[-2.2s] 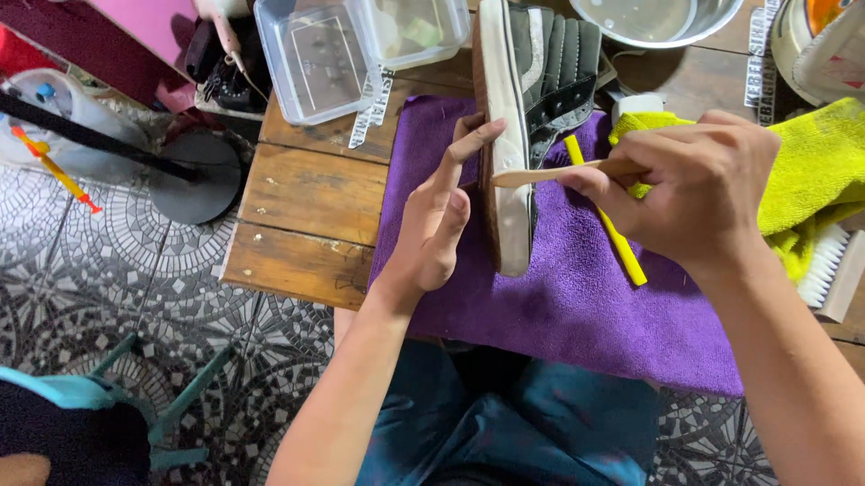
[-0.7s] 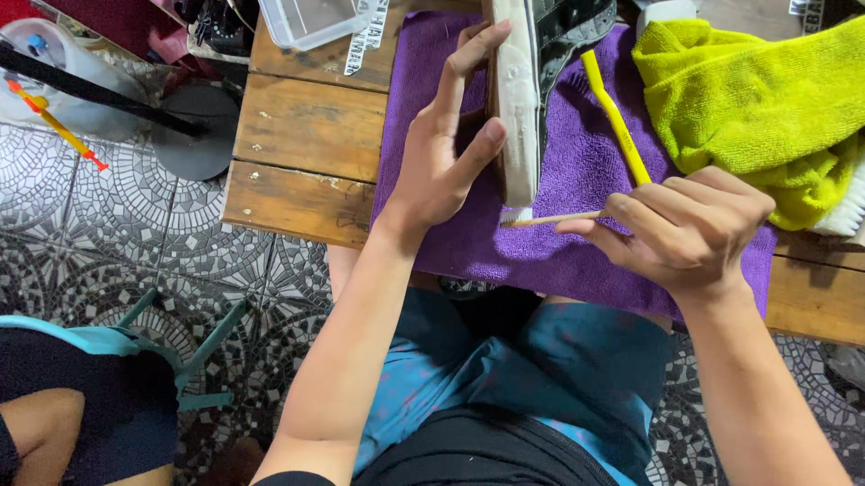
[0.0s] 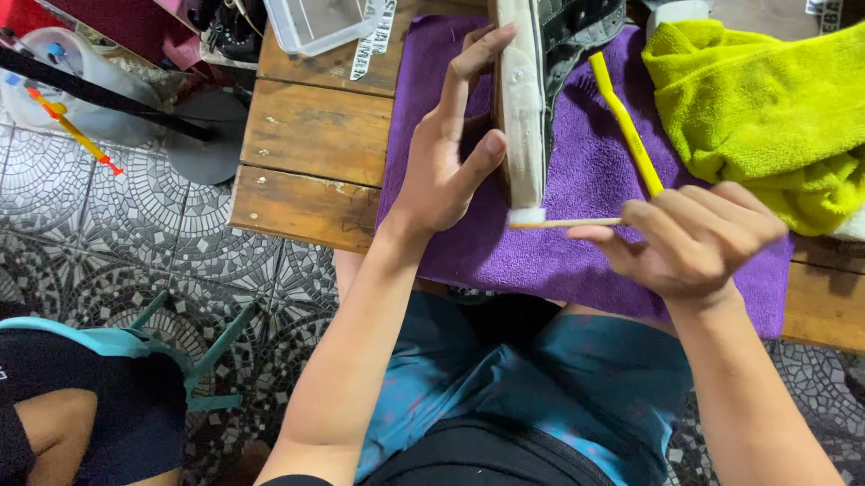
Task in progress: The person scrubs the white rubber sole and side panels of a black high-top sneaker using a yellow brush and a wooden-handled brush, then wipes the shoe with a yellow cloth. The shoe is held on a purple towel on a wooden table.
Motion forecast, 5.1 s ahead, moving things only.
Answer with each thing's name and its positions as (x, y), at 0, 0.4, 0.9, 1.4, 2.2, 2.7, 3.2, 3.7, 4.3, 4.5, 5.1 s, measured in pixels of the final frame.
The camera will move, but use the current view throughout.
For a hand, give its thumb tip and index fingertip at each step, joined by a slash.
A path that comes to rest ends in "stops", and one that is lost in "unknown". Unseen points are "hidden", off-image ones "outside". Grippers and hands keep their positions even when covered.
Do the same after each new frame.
black high-top sneaker with white sole: (538, 61) (533, 63) (538, 53) (526, 33) outside (550, 5) (540, 7) (524, 16) (522, 30) (528, 31) (530, 34)
wooden-handled toothbrush: (603, 221) (604, 213) (724, 172) (622, 175) (630, 190) stops
yellow toothbrush: (629, 131) (629, 131) (629, 131) (627, 130) outside outside outside (827, 31) (583, 269) (595, 276) (629, 231)
left hand: (500, 135)/(504, 32) (498, 134)/(505, 32) (482, 131)/(503, 31) (483, 124)/(500, 25) (499, 117)/(511, 13) (498, 124)/(513, 13) (481, 126)/(506, 20) (455, 131)/(496, 23) (508, 186)/(503, 38) (498, 177)/(505, 40) (533, 152)/(511, 40)
right hand: (573, 226)/(635, 224) (566, 221)/(629, 222) (733, 153)/(758, 202) (643, 179)/(652, 158) outside outside outside (814, 51)/(785, 81) (584, 255)/(580, 234) (593, 254)/(588, 240) (549, 217)/(637, 230)

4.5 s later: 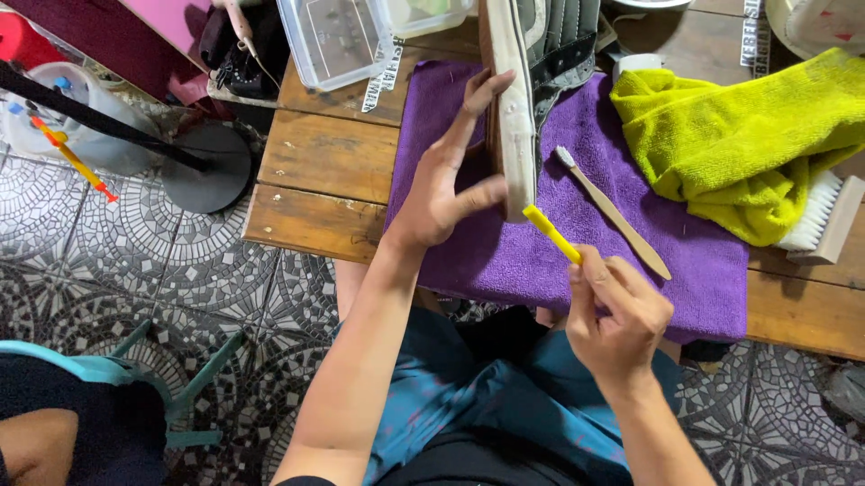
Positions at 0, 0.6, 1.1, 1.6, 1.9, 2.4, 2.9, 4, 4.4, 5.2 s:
black high-top sneaker with white sole: (524, 70) (524, 73) (522, 78) (527, 82) (528, 78) (527, 76) (525, 80) (530, 78) (525, 77) (529, 92)
yellow toothbrush: (584, 263) (608, 222) (598, 213) (606, 220) (602, 223) (598, 222) (589, 230) (544, 266) (533, 265) (539, 257)
left hand: (502, 183)/(504, 78) (528, 166)/(509, 78) (529, 165)/(508, 77) (531, 166)/(511, 78) (532, 165)/(512, 77) (533, 164)/(511, 72) (532, 164)/(509, 76) (529, 162)/(507, 78) stops
right hand: (580, 259)/(575, 247) (542, 225)/(616, 236) (550, 234)/(579, 235) (535, 240)/(585, 251) (534, 238)/(584, 247) (516, 232)/(584, 248) (506, 242)/(579, 253) (533, 258)/(528, 280) (532, 252)/(524, 278) (532, 245)/(527, 273)

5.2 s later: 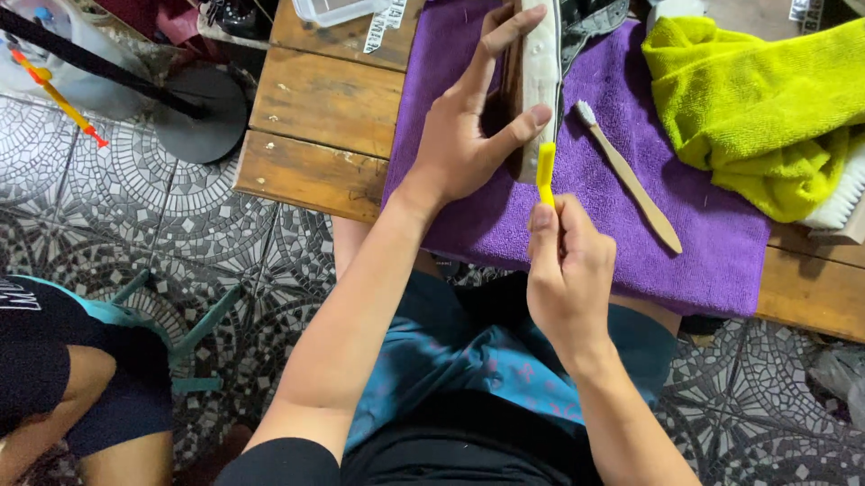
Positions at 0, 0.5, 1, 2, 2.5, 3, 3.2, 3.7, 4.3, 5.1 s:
black high-top sneaker with white sole: (553, 34) (549, 20) (548, 32) (547, 18) outside (550, 1) outside outside outside outside
yellow toothbrush: (553, 223) (547, 238) (550, 212) (555, 211) (572, 162) (567, 161) (566, 156) (575, 128) (571, 136) (569, 135)
left hand: (545, 110)/(531, 15) (537, 111)/(527, 17) (541, 110)/(530, 16) (491, 78)/(529, 12) (519, 112)/(526, 11) (528, 128)/(527, 7) (526, 128)/(527, 9) (508, 109)/(528, 1) (544, 178)/(524, 6) (542, 170)/(524, 8)
right hand: (542, 211)/(534, 240) (538, 220)/(534, 248) (540, 202)/(534, 231) (545, 199)/(538, 229) (564, 158)/(569, 193) (550, 162)/(574, 191) (552, 155)/(577, 187) (556, 135)/(585, 158) (556, 146)/(583, 172) (551, 138)/(582, 161)

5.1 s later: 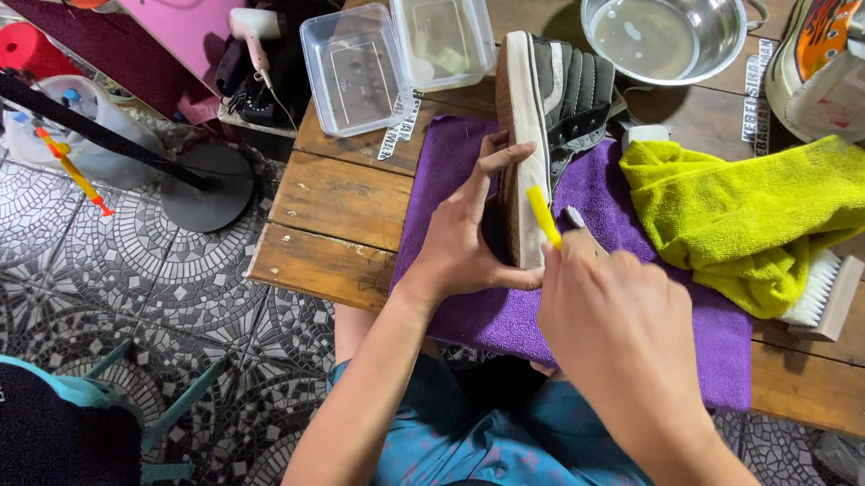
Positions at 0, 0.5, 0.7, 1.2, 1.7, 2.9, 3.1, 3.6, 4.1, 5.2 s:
black high-top sneaker with white sole: (543, 138) (542, 143) (544, 140) (541, 136) (543, 139) (539, 133) (537, 120) (535, 126) (538, 130) (530, 130)
yellow toothbrush: (565, 251) (562, 250) (555, 197) (558, 222) (561, 267) (575, 108) (572, 128) (561, 149) (570, 153) (586, 95)
left hand: (542, 279)/(525, 151) (537, 279)/(522, 150) (538, 287)/(511, 139) (543, 284)/(520, 143) stops
right hand: (549, 254)/(578, 274) (548, 251)/(575, 274) (550, 212)/(570, 240) (550, 237)/(572, 255) (556, 270)/(576, 289) (533, 130)/(568, 159) (535, 143)/(562, 171) (531, 163)/(555, 187) (540, 164)/(569, 192) (532, 146)/(569, 159)

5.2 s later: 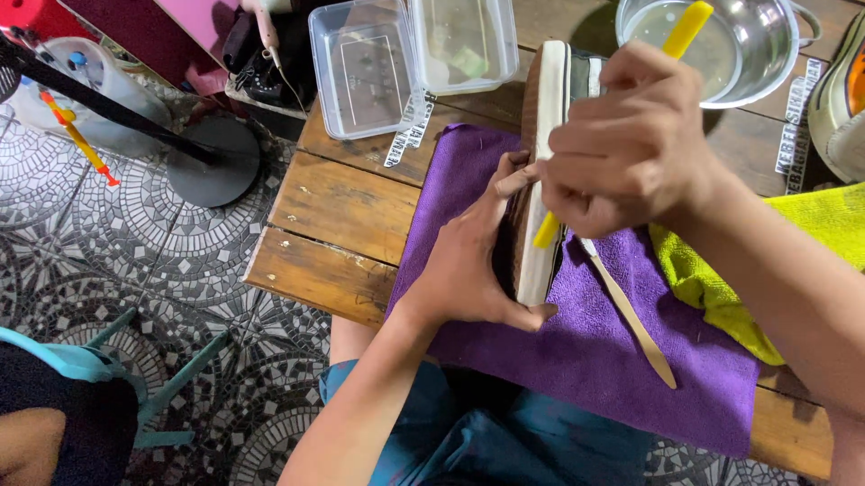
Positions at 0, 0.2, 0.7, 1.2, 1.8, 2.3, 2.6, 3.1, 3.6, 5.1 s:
black high-top sneaker with white sole: (549, 159) (552, 155) (549, 148) (550, 148) (557, 164) (553, 160) (555, 158) (565, 163) (570, 159) (552, 155)
yellow toothbrush: (615, 132) (583, 186) (581, 169) (568, 176) (637, 113) (610, 160) (600, 182) (620, 214) (626, 191) (578, 171)
right hand: (550, 182)/(589, 200) (552, 213)/(577, 235) (532, 191)/(570, 209) (526, 192)/(557, 210) (575, 98)/(633, 148) (564, 168)/(603, 209) (547, 204)/(586, 233) (554, 228)/(601, 256) (562, 231)/(596, 253) (534, 170)/(582, 199)

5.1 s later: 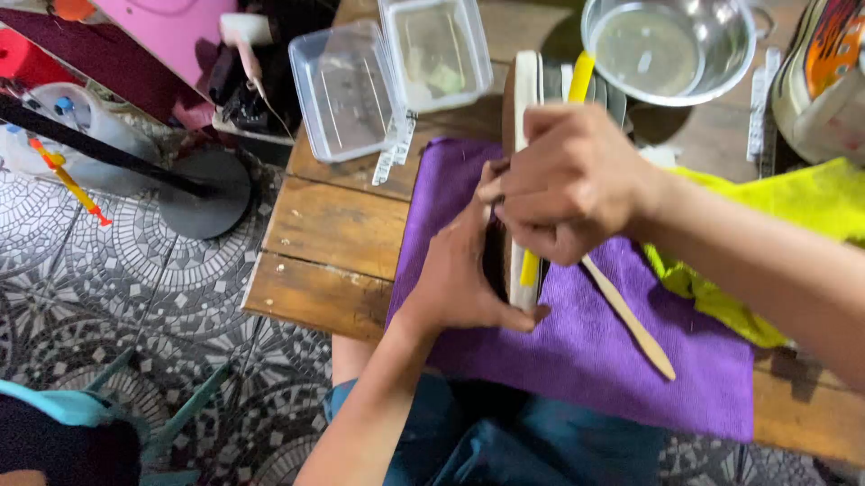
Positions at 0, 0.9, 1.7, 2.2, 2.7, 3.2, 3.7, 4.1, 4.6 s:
black high-top sneaker with white sole: (530, 159) (547, 171) (560, 169) (569, 179) (563, 186) (566, 188) (563, 196) (555, 191) (540, 193)
yellow toothbrush: (554, 173) (588, 213) (772, 123) (716, 84) (704, 89) (749, 141) (768, 157) (644, 323) (607, 326)
left hand: (543, 320)/(509, 178) (540, 322)/(525, 177) (556, 326)/(526, 174) (501, 254)/(530, 172) (504, 245)/(528, 173) (508, 245)/(528, 175) (500, 252)/(528, 179) (512, 255)/(525, 182) (529, 256)/(524, 182)
right hand: (512, 175)/(560, 199) (525, 248)/(559, 274) (770, 132)/(741, 130) (698, 82)/(707, 80) (723, 93)/(712, 90) (730, 124)/(753, 126) (749, 132)/(766, 145) (626, 308)/(625, 317) (525, 304)/(589, 349)

